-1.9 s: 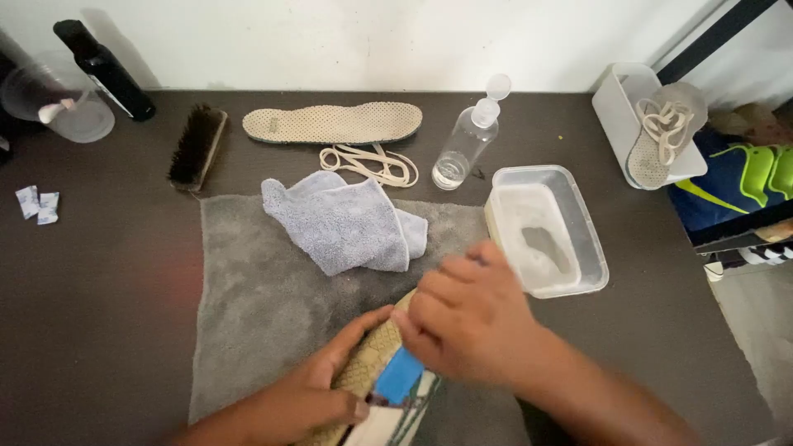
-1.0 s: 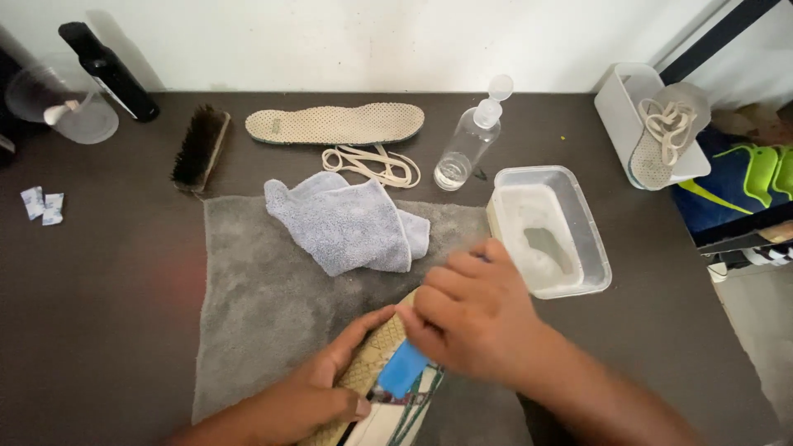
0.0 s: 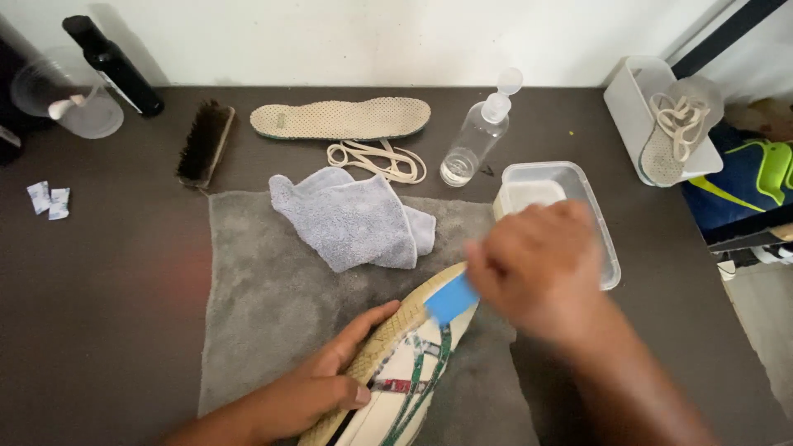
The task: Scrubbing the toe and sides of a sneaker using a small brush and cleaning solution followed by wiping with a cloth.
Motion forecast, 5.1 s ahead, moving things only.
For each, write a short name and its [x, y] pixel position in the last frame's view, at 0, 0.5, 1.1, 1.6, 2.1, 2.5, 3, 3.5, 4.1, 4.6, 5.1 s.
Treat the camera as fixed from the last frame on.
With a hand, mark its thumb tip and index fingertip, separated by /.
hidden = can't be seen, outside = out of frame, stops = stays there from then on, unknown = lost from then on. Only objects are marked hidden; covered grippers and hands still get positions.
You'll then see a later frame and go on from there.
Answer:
cream sneaker with green and red stripes: [394, 384] [396, 382] [386, 401] [394, 385] [393, 382] [392, 379] [390, 376] [392, 383] stops
small blue scrub brush: [466, 291] [475, 286] [402, 360] [496, 267] [482, 264] [451, 291] [464, 273] [494, 346] [474, 366] [474, 357] [471, 355]
right hand: [468, 239]/[503, 267] [482, 226]/[518, 265] [389, 308]/[430, 327] [512, 215]/[536, 259] [490, 213]/[534, 252] [442, 248]/[491, 273] [461, 226]/[506, 258] [455, 302]/[468, 293] [432, 318]/[453, 318] [430, 313]/[468, 313] [427, 313]/[481, 317]

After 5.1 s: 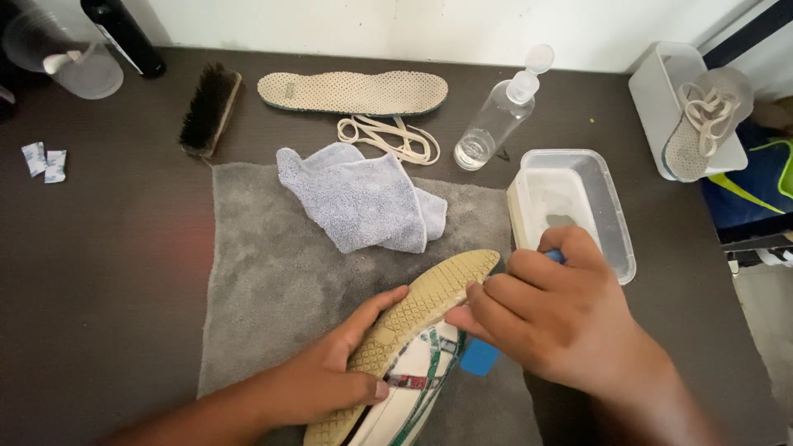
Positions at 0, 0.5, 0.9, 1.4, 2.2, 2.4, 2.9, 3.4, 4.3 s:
small blue scrub brush: [486, 348] [482, 346] [481, 347] [482, 344] [482, 347] [481, 348] [480, 349] [488, 331] [497, 255]
right hand: [441, 302]/[498, 309] [438, 299]/[492, 309] [441, 296]/[495, 310] [439, 291]/[498, 306] [438, 294]/[495, 303] [432, 303]/[498, 307] [438, 293]/[498, 307] [467, 282]/[495, 274] [516, 202]/[549, 254]

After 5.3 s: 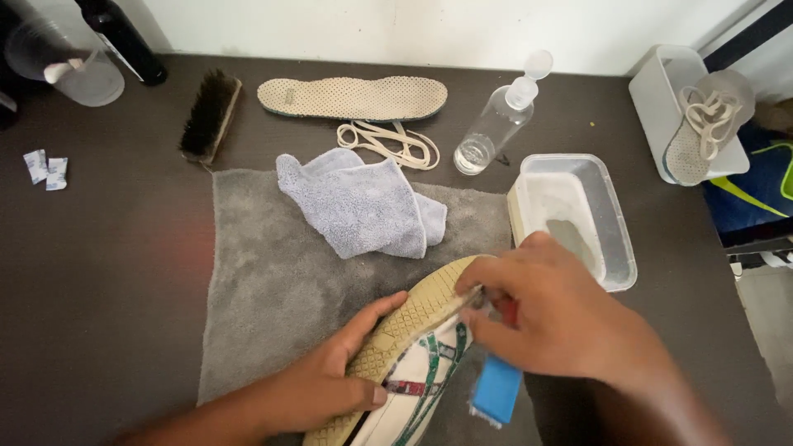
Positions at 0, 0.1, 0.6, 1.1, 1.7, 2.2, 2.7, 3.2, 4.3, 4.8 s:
cream sneaker with green and red stripes: [396, 379] [397, 379] [394, 369] [391, 363] stops
small blue scrub brush: [503, 367] [501, 376] [487, 380] [471, 368] [474, 361] [468, 360] [466, 352] [463, 354] [469, 366] [471, 359]
left hand: [385, 396]/[405, 295] [385, 393]/[403, 295] [392, 395]/[391, 282] [396, 394]/[382, 280] [398, 390]/[379, 281] [397, 388]/[379, 279] [399, 389]/[378, 279] [400, 388]/[381, 279] [395, 390]/[385, 278] [395, 387]/[388, 278]
right hand: [462, 317]/[460, 301] [462, 326]/[452, 294] [455, 323]/[446, 247] [449, 311]/[443, 234] [446, 303]/[442, 229] [445, 311]/[442, 232] [441, 294]/[442, 233] [444, 307]/[441, 233] [443, 305]/[450, 306] [447, 296]/[456, 301]

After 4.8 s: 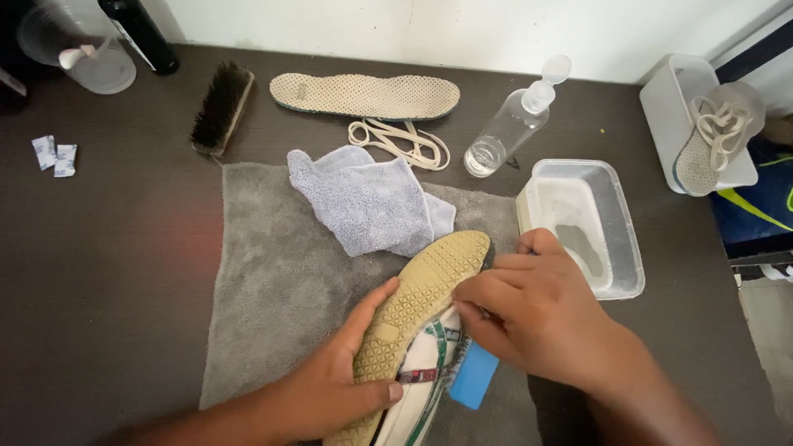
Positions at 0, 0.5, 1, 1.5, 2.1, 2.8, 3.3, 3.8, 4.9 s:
small blue scrub brush: [481, 361] [484, 364] [485, 359] [484, 362] [486, 354] [453, 314] [483, 290] [463, 300] [503, 268]
left hand: [403, 386]/[397, 276] [403, 390]/[400, 276] [400, 391]/[402, 277] [399, 390]/[403, 279] [394, 382]/[401, 280] [393, 381]/[398, 278] [395, 383]/[400, 278] [394, 383]/[398, 277] [387, 383]/[402, 281]
right hand: [457, 296]/[466, 302] [452, 309]/[460, 307] [456, 302]/[465, 300] [460, 302]/[461, 309] [464, 296]/[476, 298] [435, 293]/[489, 299] [491, 243]/[524, 273] [467, 261]/[510, 279] [516, 223]/[545, 253]

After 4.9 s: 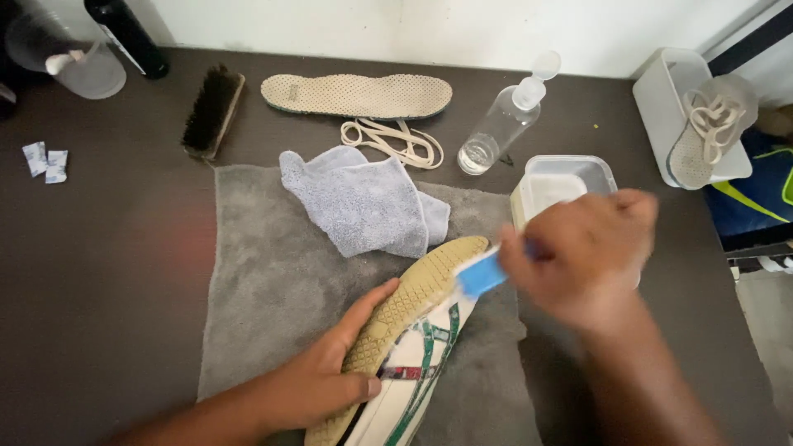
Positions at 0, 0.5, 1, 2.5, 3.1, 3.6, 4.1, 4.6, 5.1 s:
cream sneaker with green and red stripes: [393, 367] [392, 368] [388, 372] [403, 367] [400, 369] [402, 376] [390, 397] [392, 373] [396, 372]
small blue scrub brush: [496, 266] [492, 272] [441, 315] [479, 275] [472, 279] [434, 325] [417, 359] [442, 318] [482, 281]
left hand: [381, 384]/[396, 282] [372, 384]/[394, 281] [368, 387]/[395, 282] [384, 368]/[402, 298] [381, 373]/[401, 296] [376, 391]/[409, 299] [378, 382]/[399, 300] [381, 373]/[398, 296] [367, 389]/[405, 296]
right hand: [507, 221]/[537, 251] [500, 220]/[532, 255] [447, 269]/[492, 291] [478, 227]/[508, 256] [479, 227]/[499, 249] [425, 267]/[454, 285] [396, 307]/[438, 315] [431, 260]/[467, 281] [480, 228]/[513, 257]

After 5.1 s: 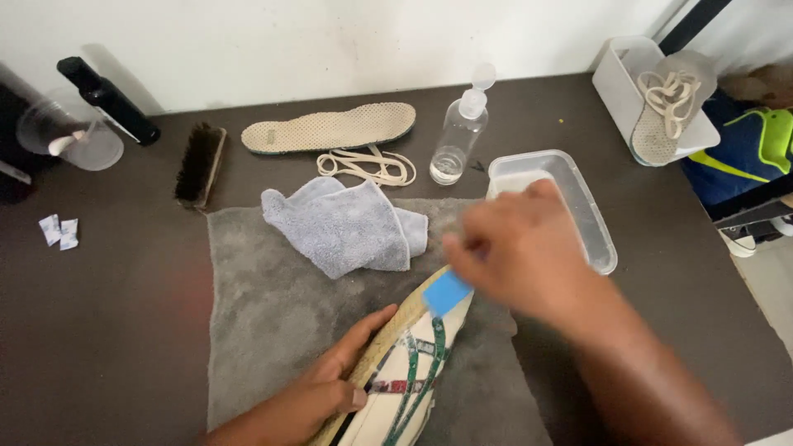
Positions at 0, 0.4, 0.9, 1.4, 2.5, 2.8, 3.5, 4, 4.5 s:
cream sneaker with green and red stripes: [392, 383] [390, 382] [391, 382] [388, 382] [386, 384] [386, 399] [371, 385] [306, 367] [264, 327]
small blue scrub brush: [458, 284] [443, 299] [461, 283] [448, 290] [425, 311] [390, 353] [456, 279] [454, 301] [421, 337]
left hand: [362, 402]/[395, 309] [364, 395]/[395, 308] [370, 396]/[396, 306] [363, 394]/[396, 308] [365, 394]/[393, 310] [365, 402]/[390, 312] [345, 398]/[379, 311] [278, 397]/[316, 302] [238, 368]/[264, 274]
right hand: [450, 233]/[484, 256] [433, 245]/[461, 262] [456, 231]/[494, 252] [448, 235]/[477, 267] [410, 259]/[450, 278] [366, 306]/[416, 319] [461, 224]/[490, 266] [472, 308]/[468, 298] [431, 357]/[438, 346]

